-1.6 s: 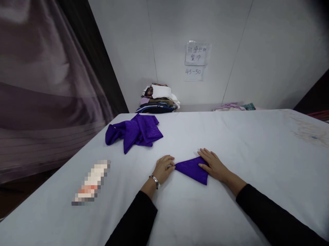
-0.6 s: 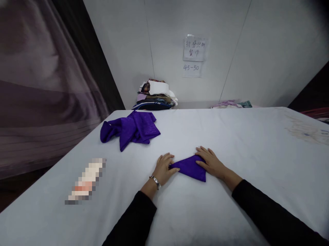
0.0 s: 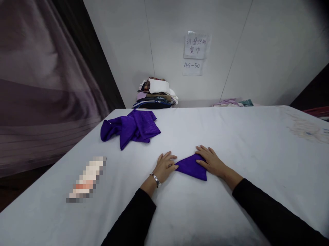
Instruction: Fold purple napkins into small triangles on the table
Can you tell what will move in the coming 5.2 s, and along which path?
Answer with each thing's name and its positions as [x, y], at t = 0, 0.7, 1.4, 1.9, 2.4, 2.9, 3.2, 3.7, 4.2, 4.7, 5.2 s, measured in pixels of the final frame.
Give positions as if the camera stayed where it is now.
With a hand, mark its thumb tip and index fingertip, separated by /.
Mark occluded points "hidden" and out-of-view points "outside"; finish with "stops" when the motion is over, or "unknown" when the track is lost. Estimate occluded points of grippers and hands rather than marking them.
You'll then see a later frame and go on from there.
purple triangular folded napkin: [195, 165] [195, 165] [195, 165] [195, 165] [195, 165] [196, 165] [195, 165] [194, 165] [194, 165] [188, 155] [188, 159]
left hand: [177, 166]/[175, 171] [176, 163]/[177, 168] [176, 163]/[175, 165] [174, 165]/[174, 169] [175, 163]/[176, 169] [175, 164]/[174, 169] [173, 163]/[175, 157] [195, 178]/[187, 159] [182, 175]/[183, 157] [175, 160]/[182, 151] [174, 166]/[181, 154]

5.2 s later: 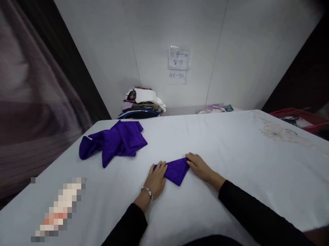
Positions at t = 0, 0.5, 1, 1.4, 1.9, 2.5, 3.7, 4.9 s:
left hand: [161, 179]/[168, 165] [169, 176]/[168, 164] [171, 176]/[170, 164] [171, 176]/[170, 165] [180, 179]/[177, 164] [179, 179]/[177, 165] [179, 178]/[175, 164] [161, 170]/[161, 163]
right hand: [187, 162]/[184, 156] [190, 156]/[188, 156] [193, 160]/[191, 161] [192, 157]/[190, 159] [192, 157]/[189, 156] [176, 167]/[176, 156] [193, 158]/[190, 159] [177, 173]/[175, 161]

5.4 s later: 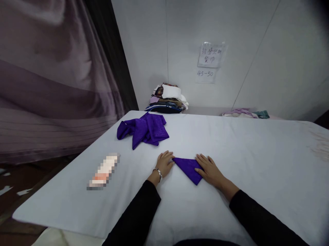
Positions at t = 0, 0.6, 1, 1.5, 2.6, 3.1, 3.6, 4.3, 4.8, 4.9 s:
left hand: [173, 163]/[175, 158] [172, 161]/[174, 161] [174, 159]/[174, 161] [174, 159]/[175, 162] [181, 164]/[176, 155] [186, 161]/[187, 161] [185, 164]/[185, 163] [186, 167]/[188, 165] [187, 164]/[186, 159] [187, 164]/[188, 157]

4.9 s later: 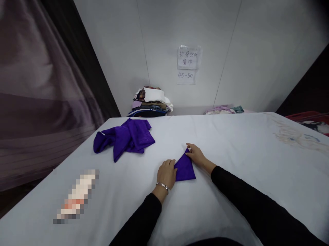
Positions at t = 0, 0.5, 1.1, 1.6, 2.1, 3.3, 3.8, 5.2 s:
purple triangular folded napkin: [184, 169] [185, 171] [186, 168] [185, 169] [183, 168] [183, 175] stops
left hand: [175, 169]/[176, 161] [183, 174]/[182, 163] [182, 174]/[183, 164] [183, 174]/[181, 164] [187, 177]/[181, 166] [177, 198]/[176, 185] [177, 191]/[175, 190] [174, 186]/[177, 185]
right hand: [187, 154]/[185, 144] [180, 163]/[178, 151] [193, 157]/[191, 152] [198, 177]/[191, 170] [186, 174]/[182, 161] [179, 164]/[178, 153] unknown

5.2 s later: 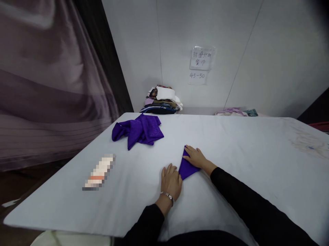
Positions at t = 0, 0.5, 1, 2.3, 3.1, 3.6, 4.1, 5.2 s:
purple triangular folded napkin: [187, 167] [187, 167] [188, 167] [190, 163] [195, 163] [195, 163] [195, 163] [196, 160]
left hand: [179, 175]/[181, 176] [178, 176]/[180, 175] [194, 182]/[185, 166] [194, 181]/[186, 165] [182, 159]/[184, 157] [179, 150]/[182, 146] [178, 148]/[182, 148] [191, 155]/[188, 147]
right hand: [184, 156]/[183, 148] [184, 157]/[184, 147] [183, 157]/[184, 147] [200, 165]/[197, 155] [192, 168]/[191, 158] [192, 168]/[190, 158] [191, 176]/[187, 164] [194, 197]/[189, 174]

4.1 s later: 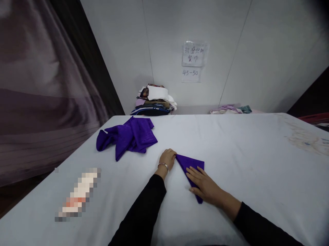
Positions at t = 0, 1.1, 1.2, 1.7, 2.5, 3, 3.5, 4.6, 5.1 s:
purple triangular folded napkin: [193, 172] [194, 169] [195, 171] [196, 173] [188, 172] [185, 171] [187, 170] [189, 172] [189, 174]
left hand: [174, 155]/[178, 155] [189, 163]/[185, 153] [189, 163]/[185, 153] [190, 162]/[185, 156] [175, 169]/[174, 165] [172, 167]/[172, 163] [189, 181]/[182, 164] [191, 180]/[183, 162] unknown
right hand: [190, 190]/[184, 174] [195, 218]/[188, 187] [202, 232]/[191, 197] [211, 238]/[198, 208] [203, 194]/[196, 179] [187, 194]/[185, 173] [187, 195]/[186, 172] [203, 200]/[198, 177] [199, 190]/[195, 168]

